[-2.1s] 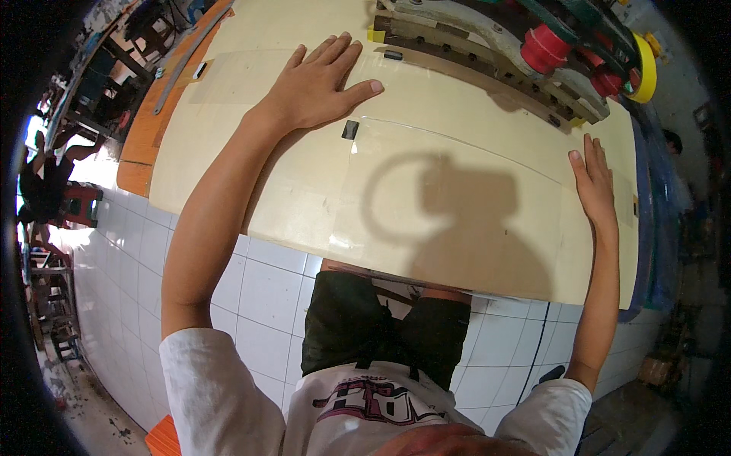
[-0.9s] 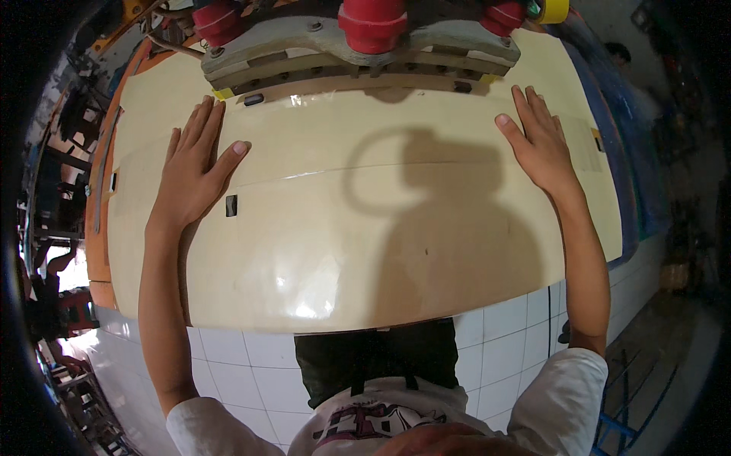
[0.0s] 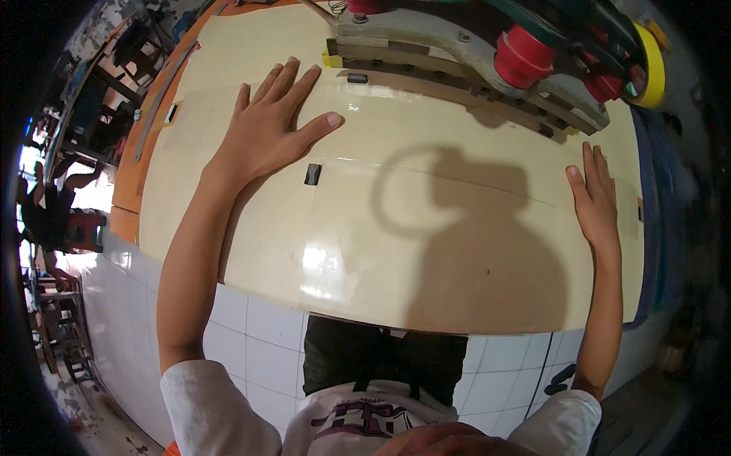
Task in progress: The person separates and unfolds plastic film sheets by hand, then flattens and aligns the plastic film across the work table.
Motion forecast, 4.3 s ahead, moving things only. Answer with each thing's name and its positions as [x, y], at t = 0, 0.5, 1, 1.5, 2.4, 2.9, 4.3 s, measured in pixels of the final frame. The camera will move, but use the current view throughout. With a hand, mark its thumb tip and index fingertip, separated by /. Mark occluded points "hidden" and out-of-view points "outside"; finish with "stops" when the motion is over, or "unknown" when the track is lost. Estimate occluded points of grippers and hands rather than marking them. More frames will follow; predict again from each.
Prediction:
right hand: [570, 167]/[587, 145] [571, 166]/[588, 144] [571, 164]/[588, 142] [570, 165]/[587, 142] [566, 164]/[585, 142] [579, 161]/[596, 141] [667, 272]/[668, 275]

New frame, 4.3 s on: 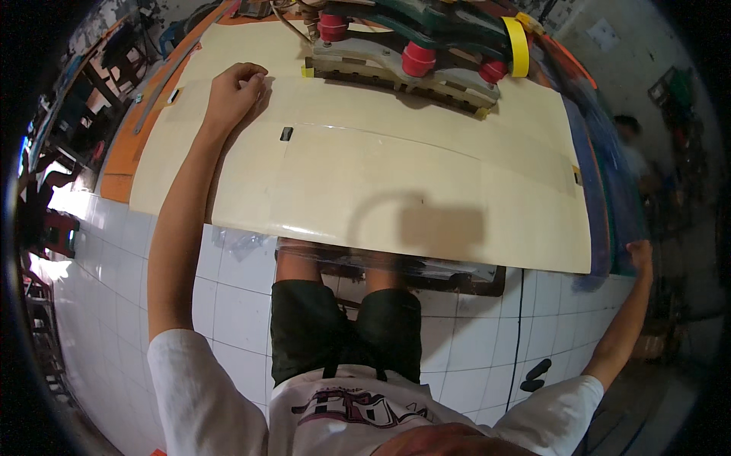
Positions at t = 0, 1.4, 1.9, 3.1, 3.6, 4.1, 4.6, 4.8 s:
clear plastic film sheet: [623, 222] [630, 220] [620, 213] [458, 234] [431, 244] [439, 258] [442, 260] [463, 257]
left hand: [258, 76]/[262, 72] [266, 79]/[271, 73] [263, 76]/[265, 72] [396, 310]/[392, 266] [396, 287]/[375, 259] [410, 337]/[382, 323] [333, 284]/[329, 272] [341, 289]/[338, 281]
right hand: [628, 246]/[630, 249] [642, 244]/[644, 246] [644, 230]/[645, 226] [434, 313]/[438, 296] [439, 318]/[458, 300] [512, 261]/[504, 242] [545, 261]/[568, 237] [574, 278]/[583, 230]

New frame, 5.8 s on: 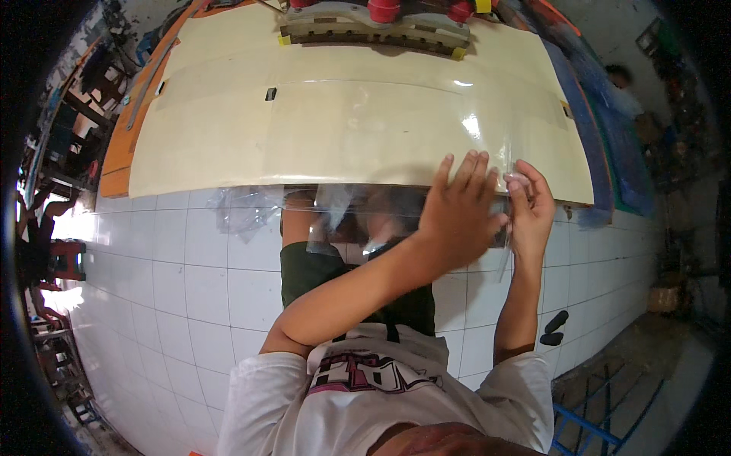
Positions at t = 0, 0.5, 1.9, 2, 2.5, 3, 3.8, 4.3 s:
clear plastic film sheet: [417, 177] [425, 180] [409, 163] [410, 163] [542, 154] [415, 188] [426, 211] [382, 185]
left hand: [497, 220]/[496, 174] [312, 160]/[289, 120] [458, 224]/[468, 173] [422, 203]/[427, 154] [307, 190]/[312, 155] [272, 171]/[364, 155] [348, 196]/[355, 186] [284, 163]/[293, 154]
right hand: [513, 180]/[517, 161] [530, 194]/[534, 175] [506, 181]/[515, 170] [510, 185]/[517, 172] [633, 118]/[637, 97] [430, 237]/[383, 243] [525, 213]/[516, 208] [488, 149]/[481, 144]

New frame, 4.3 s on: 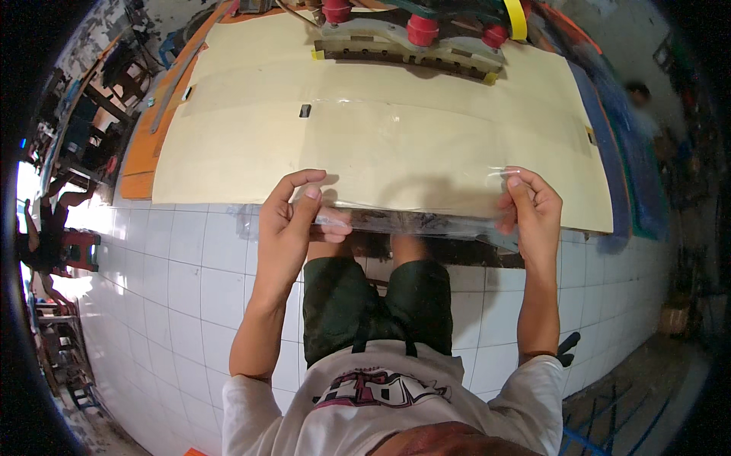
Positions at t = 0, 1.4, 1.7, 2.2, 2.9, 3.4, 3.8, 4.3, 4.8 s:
clear plastic film sheet: [413, 211] [402, 157] [398, 150] [392, 145] [394, 145] [400, 140] stops
left hand: [317, 184]/[325, 174] [329, 87]/[329, 80] [327, 89]/[326, 84] [321, 90]/[319, 84] [320, 79]/[312, 71] [322, 76]/[309, 69] stops
right hand: [516, 177]/[508, 171] [487, 114]/[482, 110] [488, 114]/[484, 112] [491, 113]/[488, 112] [490, 104]/[485, 104] stops

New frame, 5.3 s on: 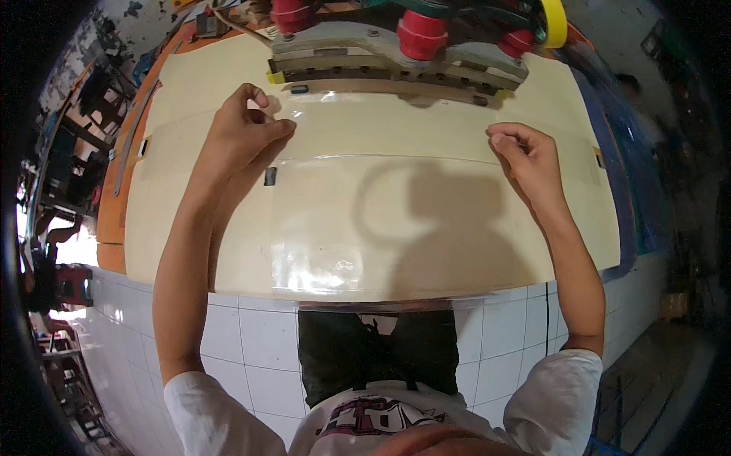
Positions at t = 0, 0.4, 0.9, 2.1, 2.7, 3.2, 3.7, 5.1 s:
clear plastic film sheet: [391, 199] [388, 202] [389, 201] [393, 193] [392, 196] [394, 196] [393, 196] [415, 244]
left hand: [292, 120]/[271, 109] [285, 124]/[266, 109] [285, 126]/[267, 111] [291, 121]/[269, 111] [291, 124]/[272, 119] [291, 123]/[286, 124] [291, 117]/[286, 125] [278, 219]/[288, 185]
right hand: [495, 139]/[489, 135] [493, 142]/[488, 138] [494, 141]/[489, 136] [497, 135]/[492, 131] [498, 136]/[491, 133] [499, 136]/[493, 133] [497, 136]/[493, 131] [550, 203]/[533, 196]

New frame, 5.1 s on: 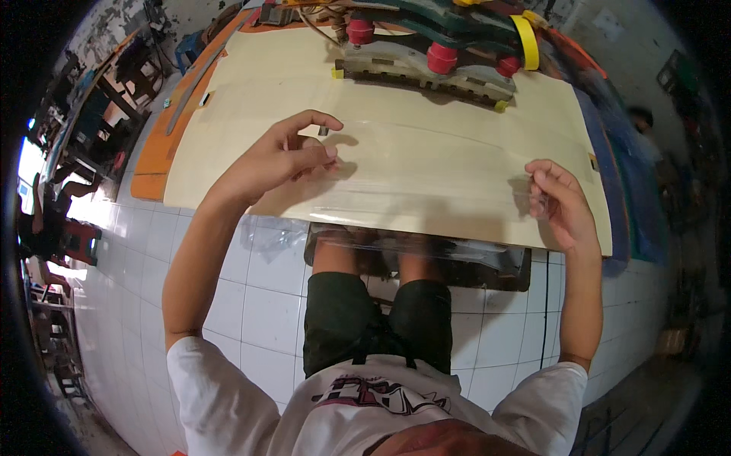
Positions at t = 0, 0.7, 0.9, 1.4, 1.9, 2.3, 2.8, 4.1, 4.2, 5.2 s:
clear plastic film sheet: [428, 188] [431, 202] [427, 207] [418, 205] [416, 173] [414, 167] [411, 169] [412, 168] [412, 168] [407, 178]
left hand: [329, 152]/[338, 133] [311, 159]/[319, 161] [315, 187]/[320, 187] [320, 214]/[325, 208] [339, 92]/[337, 85] [336, 95]/[332, 94] [336, 97]/[333, 96] [337, 97]/[344, 86] [337, 97]/[344, 86] [341, 93]/[344, 83]
right hand: [535, 172]/[523, 169] [546, 202]/[530, 198] [530, 221]/[517, 217] [513, 231]/[503, 225] [503, 126]/[496, 126] [498, 126]/[494, 126] [496, 128]/[494, 127] [498, 126]/[494, 127] [498, 126]/[494, 127] [502, 203]/[494, 207]

